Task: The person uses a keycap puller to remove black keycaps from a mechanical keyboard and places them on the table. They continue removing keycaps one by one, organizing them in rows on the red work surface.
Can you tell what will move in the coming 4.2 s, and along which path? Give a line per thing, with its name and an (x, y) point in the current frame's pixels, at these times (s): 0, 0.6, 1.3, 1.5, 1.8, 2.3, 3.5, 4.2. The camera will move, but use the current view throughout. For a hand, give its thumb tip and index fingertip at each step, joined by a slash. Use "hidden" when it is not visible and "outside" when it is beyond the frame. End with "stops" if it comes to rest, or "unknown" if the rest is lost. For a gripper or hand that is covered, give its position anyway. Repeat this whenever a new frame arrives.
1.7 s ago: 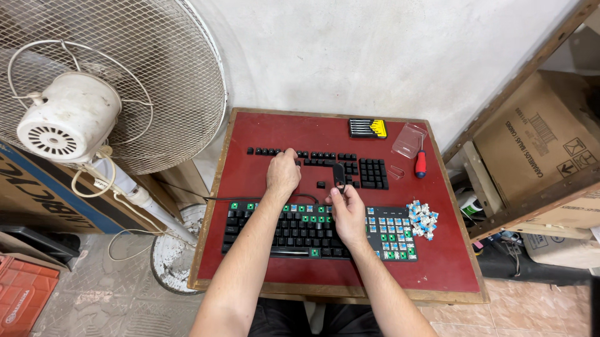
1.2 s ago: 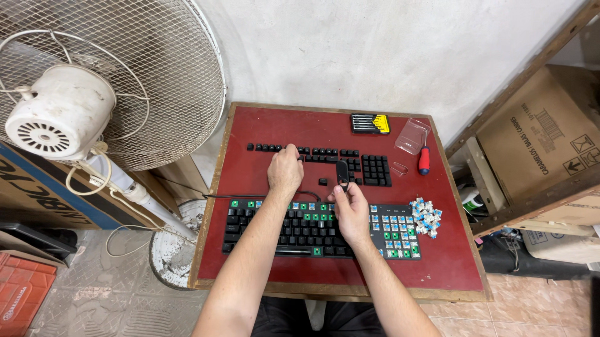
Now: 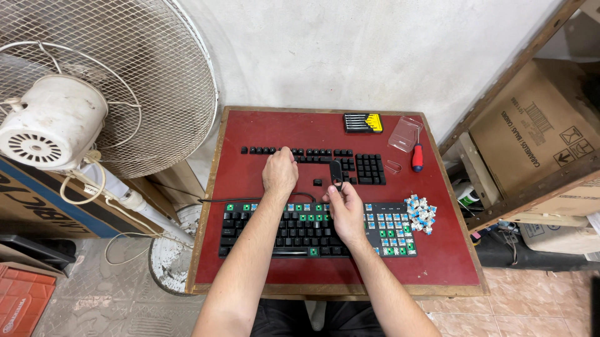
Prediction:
black keycap puller: (336, 174) (337, 174) (340, 172) (340, 172) (331, 173) (399, 195) (311, 189) (306, 195)
left hand: (294, 165)/(290, 162) (294, 165)/(290, 162) (295, 165)/(290, 162) (292, 167)/(286, 161) (290, 194)/(281, 189) (292, 197)/(284, 194) (289, 194)/(281, 198) (288, 193)/(279, 198)
right hand: (332, 188)/(328, 192) (332, 188)/(328, 191) (333, 187)/(329, 189) (328, 190)/(330, 186) (324, 191)/(325, 184) (391, 212)/(397, 214) (300, 201)/(310, 198) (295, 206)/(306, 203)

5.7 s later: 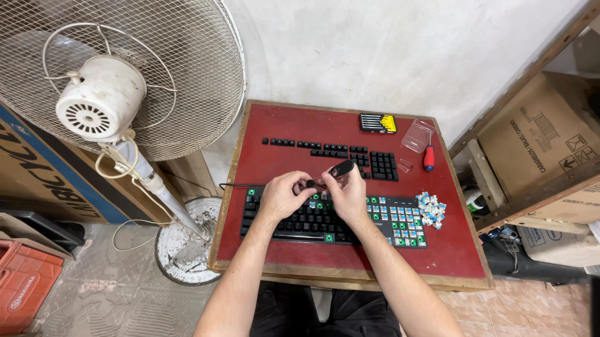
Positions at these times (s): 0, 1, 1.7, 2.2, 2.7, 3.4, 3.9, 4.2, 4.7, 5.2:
black keycap puller: (338, 172) (357, 174) stops
black keycap: (310, 183) (299, 171) (307, 151) stops
left hand: (311, 192)/(312, 178) (300, 179)/(301, 169) (307, 158)/(303, 148) (307, 157)/(303, 151) stops
right hand: (324, 173)/(333, 173) (344, 175)/(350, 175) stops

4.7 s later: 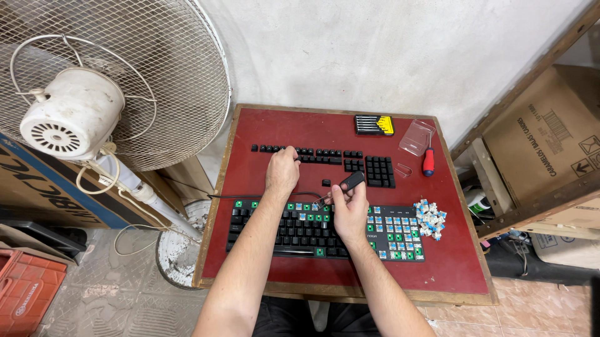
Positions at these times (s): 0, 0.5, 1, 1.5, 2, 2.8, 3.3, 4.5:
black keycap puller: (349, 183) (344, 184) (315, 194) (300, 202) (314, 190) (349, 177) (315, 180) (320, 179)
left hand: (298, 163)/(295, 158) (297, 168)/(291, 161) (296, 180)/(290, 181) (293, 179)/(289, 181) (293, 181)/(288, 181) (304, 194)/(304, 183) (304, 195)/(308, 187) (301, 190)/(303, 180)
right hand: (336, 186)/(341, 186) (331, 188)/(337, 187) (306, 202)/(315, 198) (291, 210)/(291, 205) (299, 204)/(302, 205) (334, 183)/(330, 185) (307, 194)/(309, 192) (308, 194)/(313, 187)

